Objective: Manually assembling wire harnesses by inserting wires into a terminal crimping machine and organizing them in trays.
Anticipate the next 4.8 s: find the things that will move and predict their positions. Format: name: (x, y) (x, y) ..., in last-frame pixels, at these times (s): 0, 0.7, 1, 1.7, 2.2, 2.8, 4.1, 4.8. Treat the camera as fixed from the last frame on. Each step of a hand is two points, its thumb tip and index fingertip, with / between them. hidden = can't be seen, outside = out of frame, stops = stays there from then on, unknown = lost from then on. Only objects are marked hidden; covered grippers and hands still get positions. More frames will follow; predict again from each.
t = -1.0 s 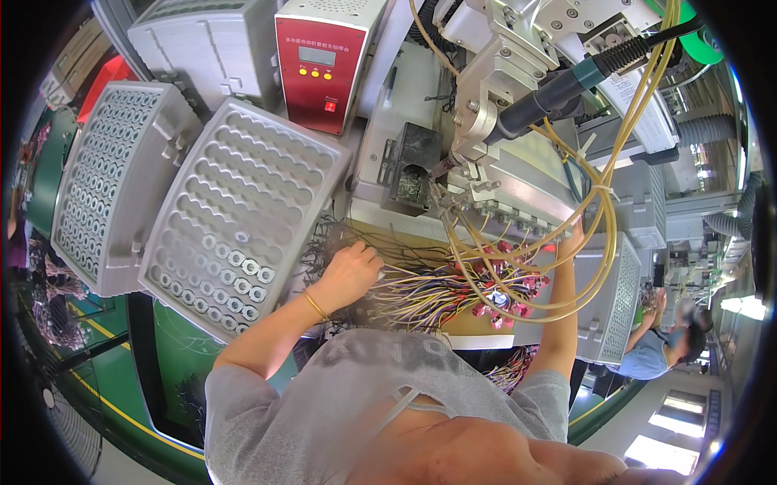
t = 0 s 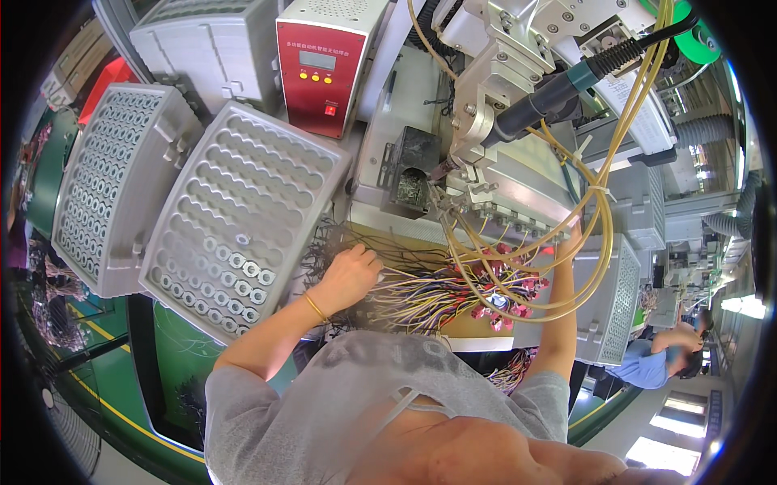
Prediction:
right hand: (562, 223)/(565, 206) (566, 230)/(571, 216) (618, 169)/(613, 163) (614, 169)/(607, 165) (587, 240)/(584, 244) (568, 236)/(578, 221) (565, 226)/(574, 209) (567, 236)/(573, 221)

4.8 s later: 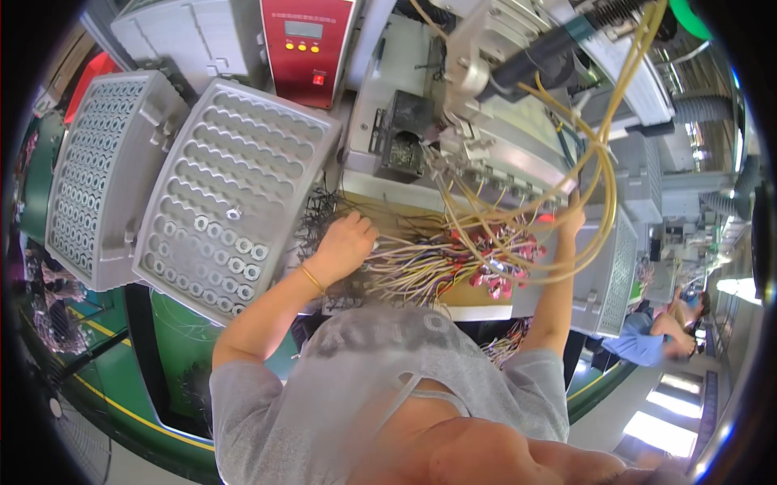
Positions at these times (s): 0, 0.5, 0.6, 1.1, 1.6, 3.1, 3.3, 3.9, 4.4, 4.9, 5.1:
small round silver metal component: (233, 213) (233, 213) (233, 213) (233, 213) (233, 213) (233, 213) (233, 213) (233, 213) (233, 211) (381, 242) (386, 246)
multicolored wire harness with pink connector: hidden hidden hidden hidden hidden hidden hidden (413, 252) (418, 241) (435, 251) (435, 253)
left hand: (368, 245)/(368, 240) (367, 226)/(363, 217) (364, 235)/(359, 228) (363, 253)/(356, 231) (377, 228)/(381, 214) (271, 156)/(271, 126) (334, 231)/(333, 212) (359, 242)/(361, 223) (249, 215)/(235, 195) (381, 252)/(382, 222) (385, 258)/(387, 225)
right hand: (563, 204)/(570, 189) (449, 260)/(448, 240) (417, 253)/(412, 235) (417, 246)/(412, 226) (410, 245)/(419, 231) (531, 235)/(539, 220) (396, 253)/(388, 236) (390, 250)/(387, 233) (391, 236)/(389, 229) (400, 246)/(404, 247) (400, 247)/(405, 249)

